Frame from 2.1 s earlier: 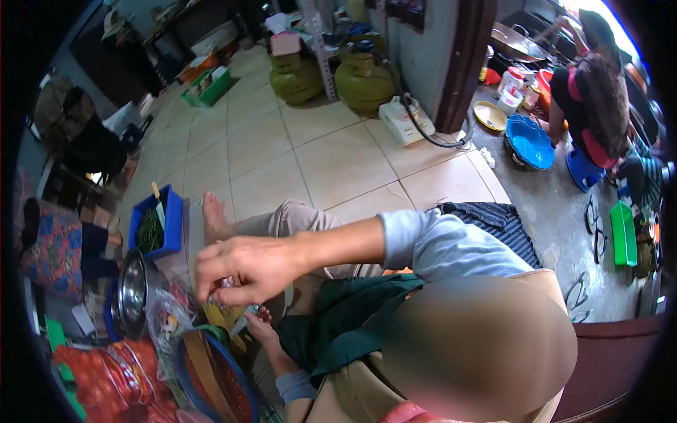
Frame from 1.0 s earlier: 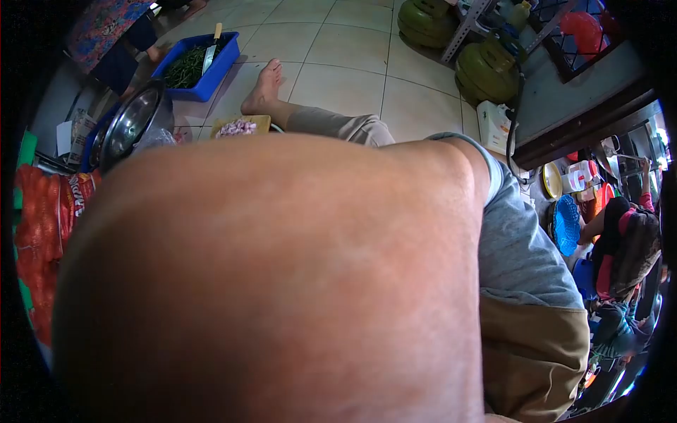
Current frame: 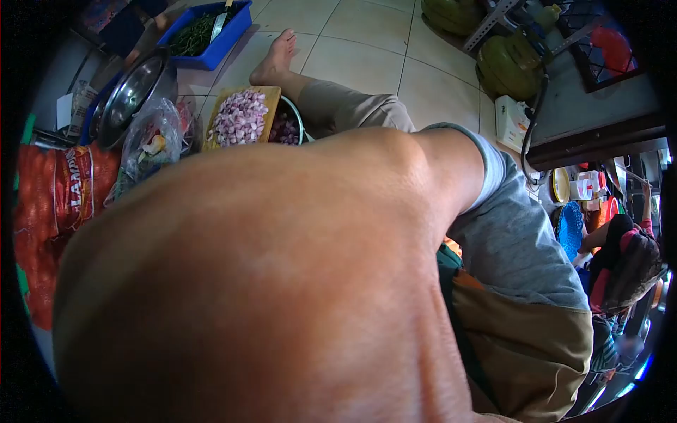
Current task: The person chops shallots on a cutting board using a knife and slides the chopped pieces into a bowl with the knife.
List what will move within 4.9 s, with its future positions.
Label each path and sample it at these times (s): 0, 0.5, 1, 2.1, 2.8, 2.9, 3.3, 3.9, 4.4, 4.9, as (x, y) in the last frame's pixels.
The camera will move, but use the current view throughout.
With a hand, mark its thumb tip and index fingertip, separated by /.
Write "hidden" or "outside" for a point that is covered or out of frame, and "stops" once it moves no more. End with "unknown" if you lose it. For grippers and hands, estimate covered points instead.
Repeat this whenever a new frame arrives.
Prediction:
small kitchen knife: hidden (256, 180) (286, 116) (288, 120) (286, 115) (284, 116) (283, 120) stops
left hand: (258, 137)/(275, 139) (259, 175)/(276, 178) (276, 155)/(279, 152) (292, 137)/(286, 134) (291, 140)/(282, 139) (291, 139)/(282, 138) (295, 139)/(287, 141) (287, 140)/(283, 143) (291, 139)/(283, 143) (291, 145)/(282, 136)
right hand: (209, 413)/(159, 421) (293, 192)/(278, 163) (307, 128)/(301, 114) (300, 135)/(298, 121) stops

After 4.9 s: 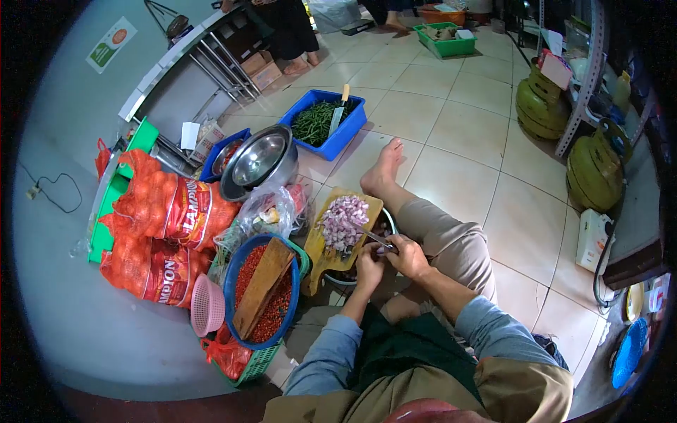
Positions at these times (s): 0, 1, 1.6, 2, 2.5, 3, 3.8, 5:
small kitchen knife: (378, 239) (382, 227) (383, 244) (362, 247) (349, 255) (353, 242) (366, 255) (334, 252)
peeled shallot: (381, 251) (372, 254) (329, 255) (329, 257) (328, 257) (324, 259) (325, 261) (332, 257)
left hand: (383, 255)/(376, 245) (374, 254)/(366, 244) (336, 252)/(329, 248) (334, 254)/(329, 251) (331, 257)/(325, 255) (331, 257)/(325, 255) (332, 257)/(326, 254) (335, 257)/(332, 254)
right hand: (387, 254)/(388, 239) (381, 250)/(383, 243) (385, 255)/(386, 237) (382, 262)/(377, 246) (366, 262)/(360, 251) (361, 249)/(357, 236) (382, 261)/(374, 249) (351, 263)/(344, 253)

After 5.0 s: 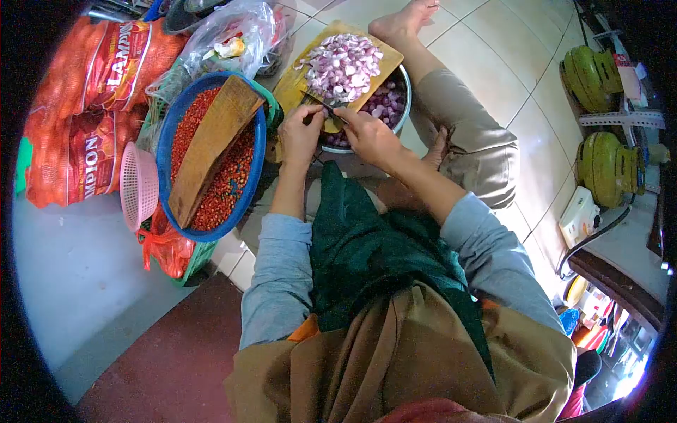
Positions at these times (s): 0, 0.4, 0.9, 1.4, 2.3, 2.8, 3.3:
small kitchen knife: (326, 106) (338, 114) (342, 116) (329, 109) (334, 113) (348, 122) (334, 114)
right hand: (347, 127)/(341, 110) (363, 138)/(355, 117) (364, 136)/(355, 118) (348, 127)/(341, 109) (356, 135)/(349, 115) (372, 144)/(361, 122) (350, 131)/(341, 113)

